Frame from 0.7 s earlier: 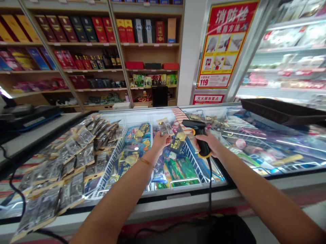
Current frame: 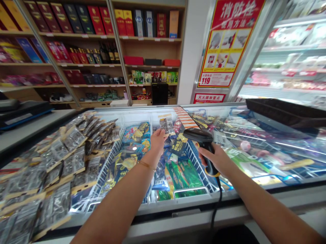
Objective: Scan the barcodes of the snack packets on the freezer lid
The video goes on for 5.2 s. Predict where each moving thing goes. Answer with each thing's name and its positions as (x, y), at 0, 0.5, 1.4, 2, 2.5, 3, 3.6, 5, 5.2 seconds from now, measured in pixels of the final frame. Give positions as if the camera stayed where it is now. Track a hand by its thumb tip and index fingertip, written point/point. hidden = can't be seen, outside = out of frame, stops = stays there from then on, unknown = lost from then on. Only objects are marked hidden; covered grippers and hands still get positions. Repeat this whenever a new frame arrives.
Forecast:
black and yellow barcode scanner: (205, 145) (201, 145) (262, 148) (209, 136) (199, 141) (199, 143) (194, 146) (204, 144) (231, 147)
clear snack packet with tan edges: hidden hidden hidden hidden (119, 133) (142, 129) (153, 123) (162, 125) (180, 125)
right hand: (196, 148)/(198, 149) (194, 151)/(198, 153) (251, 143)/(253, 150) (200, 133)/(206, 138) (190, 139)/(194, 142) (190, 141)/(196, 144) (187, 149)/(191, 150) (197, 146)/(202, 148) (222, 145)/(225, 149)

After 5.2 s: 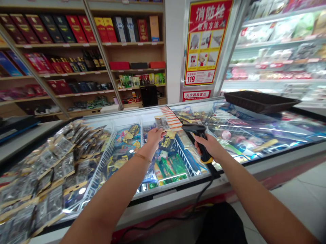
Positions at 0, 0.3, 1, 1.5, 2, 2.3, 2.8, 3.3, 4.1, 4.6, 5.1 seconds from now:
black and yellow barcode scanner: (199, 137) (234, 137) (186, 130) (170, 138) (172, 138) (171, 138) (172, 137) (172, 138) (166, 141) (171, 139) (226, 136)
clear snack packet with tan edges: hidden hidden hidden hidden hidden (97, 139) (129, 136) (130, 134) (138, 127) (144, 129) (185, 125)
right hand: (191, 136)/(197, 139) (225, 135)/(227, 139) (177, 129)/(183, 132) (161, 138)/(168, 140) (163, 138)/(169, 138) (163, 138)/(170, 140) (164, 137)/(170, 139) (163, 138)/(170, 140) (159, 146)/(166, 147) (165, 142)/(170, 143) (217, 135)/(222, 140)

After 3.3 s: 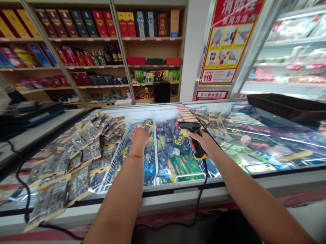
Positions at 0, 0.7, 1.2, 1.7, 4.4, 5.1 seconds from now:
black and yellow barcode scanner: (195, 134) (189, 137) (194, 135) (258, 139) (191, 137) (195, 135)
clear snack packet with tan edges: (148, 127) (158, 121) (163, 123) (204, 124) hidden hidden
left hand: (149, 131)/(144, 130) (159, 123)/(153, 121) (164, 124)/(160, 123) (204, 125)/(204, 123) (165, 124)/(161, 121) (160, 121)/(159, 118)
right hand: (186, 133)/(192, 136) (182, 141)/(187, 142) (188, 137)/(192, 139) (248, 136)/(251, 143) (185, 140)/(189, 141) (189, 136)/(191, 138)

